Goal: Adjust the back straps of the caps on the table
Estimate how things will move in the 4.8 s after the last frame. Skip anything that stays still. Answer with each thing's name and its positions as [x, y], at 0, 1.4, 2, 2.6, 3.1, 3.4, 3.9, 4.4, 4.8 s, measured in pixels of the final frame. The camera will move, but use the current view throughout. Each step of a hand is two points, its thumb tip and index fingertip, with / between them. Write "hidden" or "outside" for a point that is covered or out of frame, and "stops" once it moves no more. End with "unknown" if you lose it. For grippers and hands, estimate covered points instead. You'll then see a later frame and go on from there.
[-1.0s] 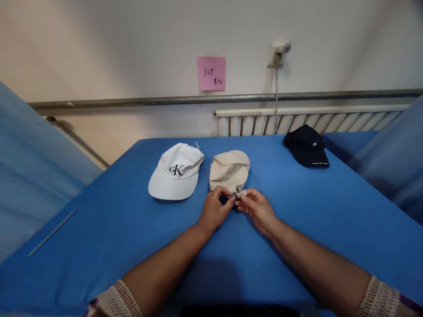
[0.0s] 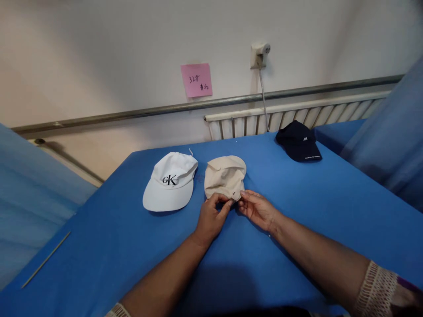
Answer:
left hand: [230, 202]/[228, 203] [234, 206]/[233, 206] [234, 207]/[236, 208] [232, 204]/[233, 205] [233, 202]/[233, 207] [231, 204]/[230, 210] [230, 205]/[228, 212] [232, 201]/[231, 206] [233, 200]/[233, 205]
right hand: [241, 193]/[242, 195] [240, 202]/[239, 194] [242, 203]/[239, 195] [239, 198]/[240, 196] [237, 200]/[239, 198] [235, 203]/[238, 201] [233, 204]/[236, 202] [234, 202]/[237, 200] [236, 200]/[238, 197]

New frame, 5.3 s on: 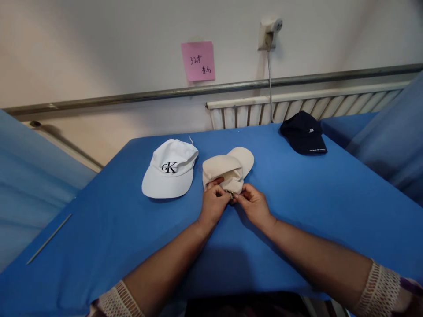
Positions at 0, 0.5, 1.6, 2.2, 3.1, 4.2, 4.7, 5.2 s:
left hand: [229, 194]/[226, 200] [231, 190]/[231, 195] [230, 191]/[230, 197] [232, 192]/[232, 195] [237, 200]/[235, 191] [233, 193]/[235, 189] [231, 193]/[232, 190] [230, 198]/[237, 194]
right hand: [233, 195]/[234, 193] [237, 190]/[239, 187] [235, 194]/[235, 190] [237, 194]/[237, 187] [242, 190]/[241, 184] [246, 186]/[245, 184] [239, 190]/[241, 189] [243, 188]/[239, 189]

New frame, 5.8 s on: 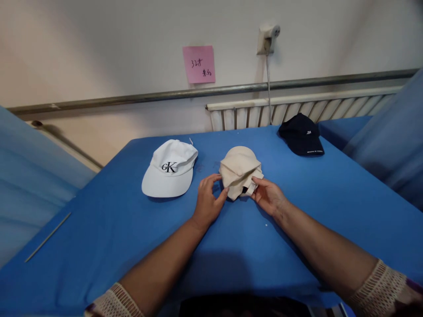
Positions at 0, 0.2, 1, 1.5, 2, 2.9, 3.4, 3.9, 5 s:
beige cap: [240, 173] [240, 173] [239, 174] [241, 178] [242, 183] [237, 176] [235, 175] [230, 183] [354, 176]
left hand: [226, 189]/[222, 179] [228, 189]/[224, 182] [218, 184]/[218, 188] [219, 185]/[219, 189] [226, 193]/[226, 195] [228, 174]/[226, 166] [224, 168]/[223, 164] [234, 157]/[236, 152] [270, 189]/[278, 179]
right hand: [252, 179]/[250, 171] [254, 184]/[247, 171] [256, 180]/[251, 171] [255, 178]/[250, 178] [261, 173]/[264, 165] [259, 172]/[259, 168] [261, 170]/[259, 167] [258, 166]/[258, 171] [373, 207]/[384, 208]

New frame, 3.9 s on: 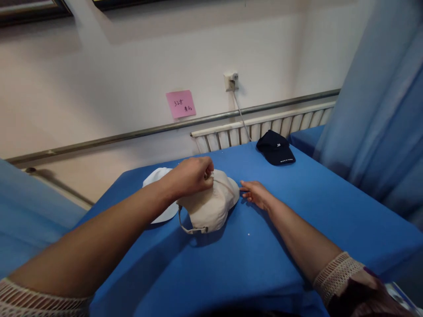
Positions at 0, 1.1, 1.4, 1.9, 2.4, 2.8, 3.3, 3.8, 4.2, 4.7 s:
beige cap: [210, 202] [323, 178] [322, 181] [320, 184] [321, 188] stops
white cap with GK logo: [159, 187] [159, 187] [159, 187] [159, 187] [159, 187] [157, 197] [170, 187] [210, 180] [212, 199] [227, 191]
left hand: [209, 178]/[211, 174] [251, 201]/[257, 192] [235, 213]/[240, 210] [236, 215]/[241, 212] [235, 220]/[240, 215] [151, 199]/[139, 195] [171, 196]/[152, 186] [191, 199]/[191, 194] [191, 175]/[187, 172] [217, 194]/[216, 186]
right hand: [240, 182]/[241, 187] [344, 205]/[351, 204] [345, 212]/[351, 209] [341, 215]/[347, 210] [318, 229]/[331, 217] [232, 197]/[232, 191] [231, 199]/[230, 197] [245, 180]/[246, 171] [243, 175]/[233, 179] [246, 183]/[248, 178]

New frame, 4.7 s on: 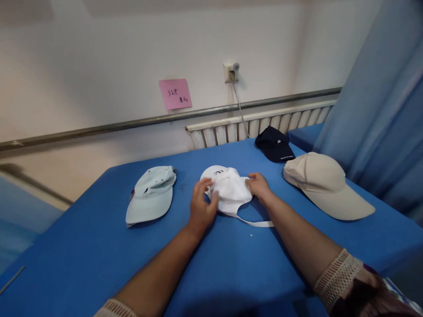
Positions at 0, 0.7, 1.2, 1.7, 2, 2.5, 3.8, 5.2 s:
white cap with GK logo: [227, 188] [219, 184] [217, 182] [215, 185] [216, 185] [217, 186] [208, 188] [207, 187]
left hand: [216, 192]/[215, 183] [201, 205]/[209, 200] [229, 218]/[229, 214] [207, 226]/[206, 231] [214, 228]/[220, 223] [227, 226]/[230, 224] [219, 213]/[221, 214] [219, 214]/[220, 210]
right hand: [246, 180]/[247, 175] [237, 189]/[238, 184] [237, 189]/[238, 185] [226, 210]/[228, 198] [234, 212]/[236, 204] [235, 208]/[235, 203] [222, 206]/[225, 204] [224, 198]/[229, 202]

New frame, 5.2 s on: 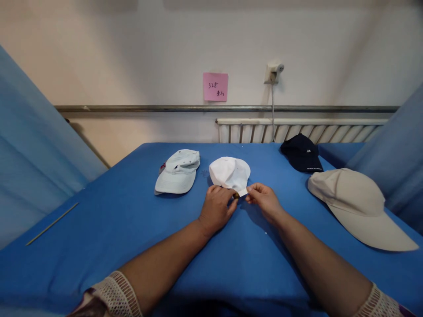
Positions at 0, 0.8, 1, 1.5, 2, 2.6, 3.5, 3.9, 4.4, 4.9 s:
left hand: [237, 201]/[238, 198] [235, 199]/[237, 194] [236, 199]/[237, 195] [236, 198]/[236, 195] [229, 192]/[219, 186] [239, 195]/[235, 196] [239, 196]/[233, 201] [241, 198]/[233, 201] [236, 196]/[231, 195] [238, 202]/[237, 197]
right hand: [245, 187]/[249, 193] [239, 194]/[239, 195] [243, 189]/[242, 192] [241, 191]/[246, 196] [244, 188]/[247, 193] [240, 191]/[243, 195] [242, 190]/[243, 195] [240, 192]/[244, 193] [239, 195]/[244, 198] [252, 183]/[252, 186]

